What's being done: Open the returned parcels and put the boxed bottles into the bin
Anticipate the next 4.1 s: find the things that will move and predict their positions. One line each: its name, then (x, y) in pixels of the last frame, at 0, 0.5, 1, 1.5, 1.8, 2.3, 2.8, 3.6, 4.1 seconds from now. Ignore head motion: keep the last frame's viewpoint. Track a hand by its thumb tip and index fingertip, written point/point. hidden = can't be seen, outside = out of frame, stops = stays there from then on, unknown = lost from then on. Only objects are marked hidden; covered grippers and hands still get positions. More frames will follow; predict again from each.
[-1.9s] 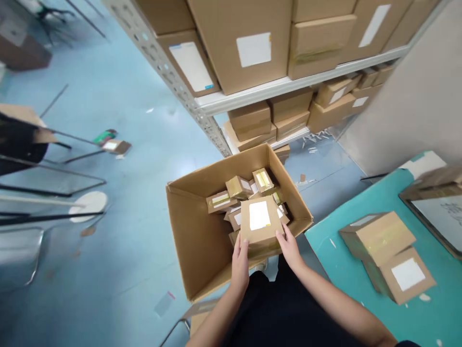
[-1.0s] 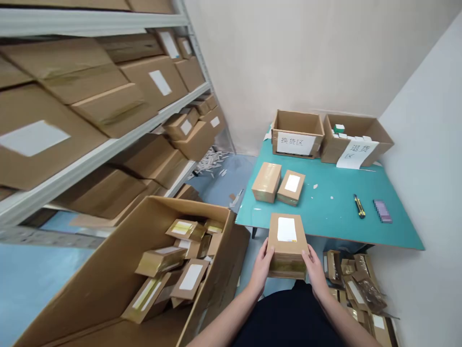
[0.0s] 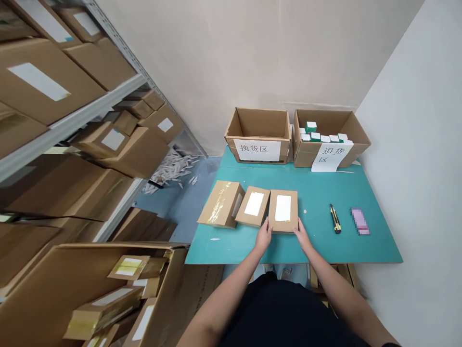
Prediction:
small taped cardboard parcel with white labels: (284, 211) (281, 210) (279, 208) (279, 208) (279, 208) (279, 208) (280, 209) (281, 210) (295, 207)
left hand: (273, 225)/(269, 216) (270, 228)/(271, 221) (266, 235)/(264, 232) (280, 234)/(275, 234) (279, 234)/(275, 234) (280, 233)/(278, 235) (272, 232)/(270, 232) (277, 226)/(274, 225) (285, 211)/(279, 203)
right hand: (292, 226)/(295, 215) (289, 224)/(292, 215) (326, 230)/(326, 225) (347, 228)/(354, 224) (345, 227)/(354, 225) (332, 222)/(331, 214) (294, 203)/(289, 196) (292, 197)/(291, 193) (308, 201)/(307, 199)

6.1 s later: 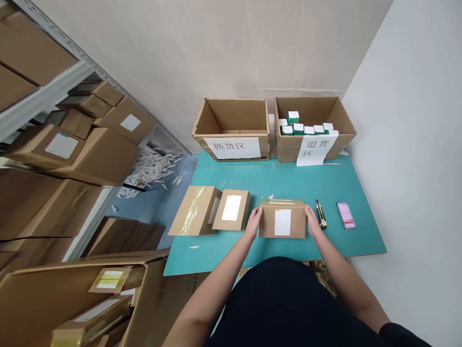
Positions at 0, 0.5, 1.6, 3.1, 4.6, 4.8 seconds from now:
small taped cardboard parcel with white labels: (282, 219) (282, 208) (283, 221) (295, 205) (283, 205) (282, 205)
left hand: (262, 207)/(263, 208) (263, 210)/(261, 206) (259, 206)/(263, 206) (273, 207)/(274, 205) (258, 211)/(260, 210) (254, 211)/(257, 210)
right hand: (306, 206)/(301, 203) (303, 206)/(301, 202) (305, 206)/(300, 205) (317, 203)/(314, 202) (304, 206)/(302, 202) (298, 210)/(295, 205)

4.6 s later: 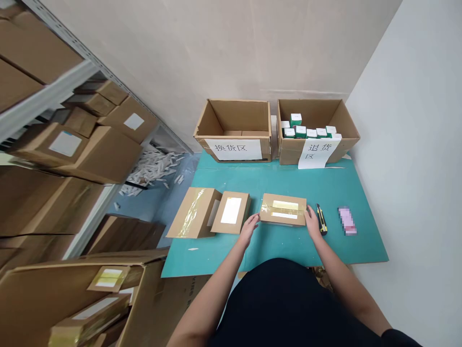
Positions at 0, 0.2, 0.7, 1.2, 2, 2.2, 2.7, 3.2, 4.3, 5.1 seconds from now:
small taped cardboard parcel with white labels: (284, 209) (282, 209) (296, 210) (284, 212) (297, 216) (289, 215) stops
black and yellow utility knife: (321, 220) (321, 220) (321, 220) (321, 220) (321, 220) (321, 220) (321, 214) (322, 216) (276, 221) (273, 218)
left hand: (258, 215)/(260, 214) (254, 215)/(257, 214) (263, 213)/(265, 212) (258, 215)/(259, 214) (265, 217)/(267, 216) (266, 219)/(268, 218) (264, 225)/(263, 222) (263, 227)/(263, 225) (270, 224)/(267, 219) (271, 222)/(268, 218)
right hand: (305, 211)/(302, 206) (299, 215)/(296, 209) (319, 217)/(317, 210) (303, 209)/(299, 207) (321, 212)/(315, 212) (313, 215)/(304, 216) (315, 218)/(312, 215) (317, 221)/(321, 221) (289, 222)/(278, 215) (287, 218)/(276, 214)

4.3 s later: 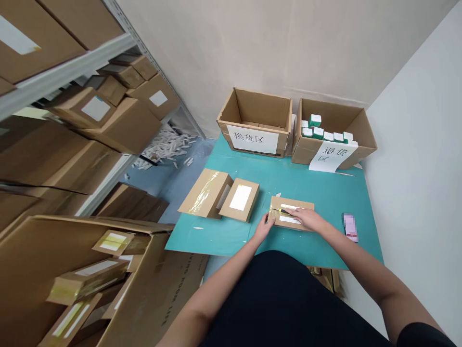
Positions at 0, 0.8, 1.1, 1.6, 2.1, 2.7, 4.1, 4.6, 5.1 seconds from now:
black and yellow utility knife: (288, 212) (286, 210) (289, 211) (296, 213) (321, 220) (326, 224) (329, 224) (325, 227) (325, 224)
left hand: (275, 217)/(272, 213) (275, 216)/(273, 211) (274, 216)/(271, 211) (274, 217)/(270, 211) (273, 216)/(270, 211) (272, 216)/(269, 212) (287, 215)/(289, 202) stops
right hand: (294, 218)/(284, 210) (293, 213)/(283, 208) (298, 214)/(284, 210) (305, 216)/(291, 212) (334, 224)/(316, 219) (342, 229)/(323, 222) (332, 233)/(329, 222) (327, 233)/(325, 222) (327, 230)/(324, 219)

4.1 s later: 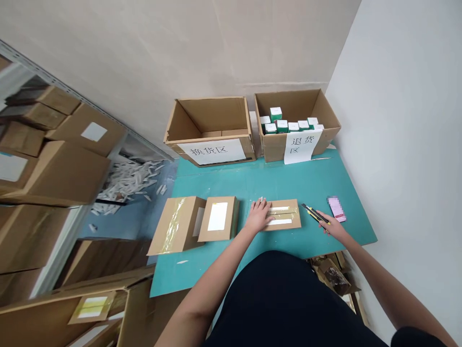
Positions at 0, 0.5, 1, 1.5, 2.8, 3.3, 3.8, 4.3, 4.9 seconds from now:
black and yellow utility knife: (315, 214) (312, 218) (311, 215) (311, 222) (311, 226) (312, 227) (312, 229) (309, 230) (313, 230)
right hand: (319, 222)/(316, 210) (315, 223)/(311, 213) (314, 220)/(311, 210) (311, 226)/(309, 215) (313, 228)/(310, 218) (314, 230)/(311, 220) (313, 231)/(311, 222) (309, 233)/(309, 223) (314, 233)/(314, 224)

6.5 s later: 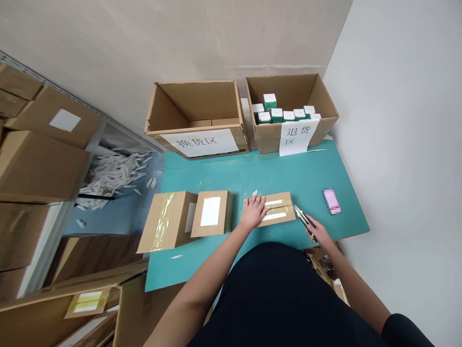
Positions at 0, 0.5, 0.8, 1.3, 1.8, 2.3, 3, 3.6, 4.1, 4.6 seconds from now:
black and yellow utility knife: (305, 222) (305, 228) (304, 227) (299, 220) (288, 188) (299, 222) (296, 199) (301, 216) (302, 215) (303, 219)
left hand: (266, 208)/(266, 197) (266, 208)/(265, 197) (266, 208)/(265, 197) (267, 210)/(265, 197) (262, 217)/(262, 210) (262, 197)/(263, 186) (258, 216)/(256, 204) (261, 216)/(262, 200) (268, 226)/(266, 205) (269, 224)/(266, 205)
right hand: (305, 225)/(305, 214) (305, 230)/(304, 220) (307, 231)/(308, 221) (299, 219)/(297, 220) (287, 190)/(287, 190) (299, 221)/(299, 222) (294, 201)/(295, 200) (302, 223)/(302, 215) (302, 222)/(301, 210) (304, 226)/(302, 213)

